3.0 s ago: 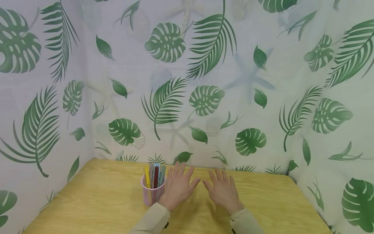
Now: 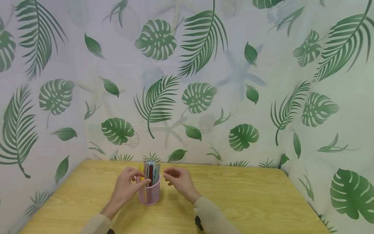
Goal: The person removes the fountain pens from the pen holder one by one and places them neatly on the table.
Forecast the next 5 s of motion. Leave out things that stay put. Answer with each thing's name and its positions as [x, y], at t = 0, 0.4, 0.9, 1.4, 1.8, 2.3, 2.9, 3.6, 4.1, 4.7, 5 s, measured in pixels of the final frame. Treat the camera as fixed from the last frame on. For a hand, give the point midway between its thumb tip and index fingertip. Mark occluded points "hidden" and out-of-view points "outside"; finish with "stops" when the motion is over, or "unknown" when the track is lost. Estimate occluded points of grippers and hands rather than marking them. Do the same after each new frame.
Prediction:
sage green fountain pen: [157, 177] [157, 177] [157, 177] [156, 174] [156, 176] [159, 171] [165, 164] [171, 175] [171, 185] [173, 194] [172, 196]
right hand: [172, 168] [168, 163] [166, 160] [166, 161] [168, 158] [173, 151] [182, 146] [182, 155] [179, 162] [180, 171] [181, 174]

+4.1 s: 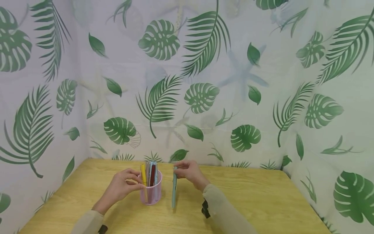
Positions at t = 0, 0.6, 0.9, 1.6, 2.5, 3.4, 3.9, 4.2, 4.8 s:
sage green fountain pen: [174, 188] [175, 197] stops
right hand: [181, 164] [182, 173] [182, 176] [181, 179] [181, 167] [169, 161] [164, 162] stops

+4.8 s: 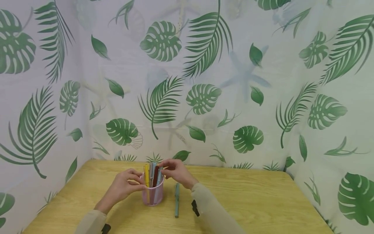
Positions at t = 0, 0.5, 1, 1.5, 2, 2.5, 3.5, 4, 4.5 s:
light blue fountain pen: [160, 179] [160, 180] [161, 177] [164, 170] [172, 166] [179, 176] [187, 195] [186, 198] [185, 200]
right hand: [167, 164] [168, 165] [171, 158] [176, 151] [184, 147] [187, 155] [191, 174] [190, 178] [190, 180]

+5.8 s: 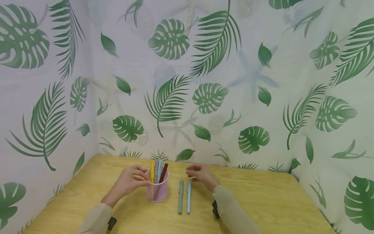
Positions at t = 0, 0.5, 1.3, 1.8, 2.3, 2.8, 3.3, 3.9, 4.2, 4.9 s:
dark red fountain pen: [161, 180] [161, 180] [161, 180] [161, 180] [162, 181] [162, 180] [164, 177] [168, 172] [170, 169] [181, 163]
right hand: [193, 166] [186, 163] [178, 162] [173, 161] [172, 162] [173, 162] [176, 158] [183, 153] [187, 150] [198, 147]

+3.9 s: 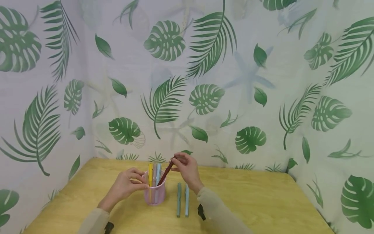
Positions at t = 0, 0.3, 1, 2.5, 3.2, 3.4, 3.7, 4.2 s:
dark red fountain pen: [165, 174] [167, 171] [178, 164] [196, 180] [197, 193] [198, 198] stops
right hand: [180, 154] [184, 152] [195, 148] [202, 157] [201, 169] [201, 173] [201, 176] [200, 178]

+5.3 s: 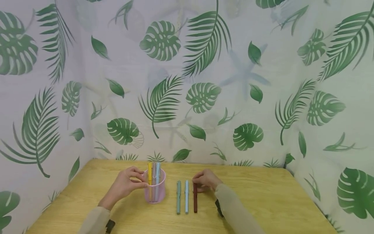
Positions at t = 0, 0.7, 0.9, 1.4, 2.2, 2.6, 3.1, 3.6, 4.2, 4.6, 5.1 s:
right hand: [198, 176] [198, 176] [199, 176] [200, 171] [190, 168] [181, 168] [176, 166] [172, 161] stops

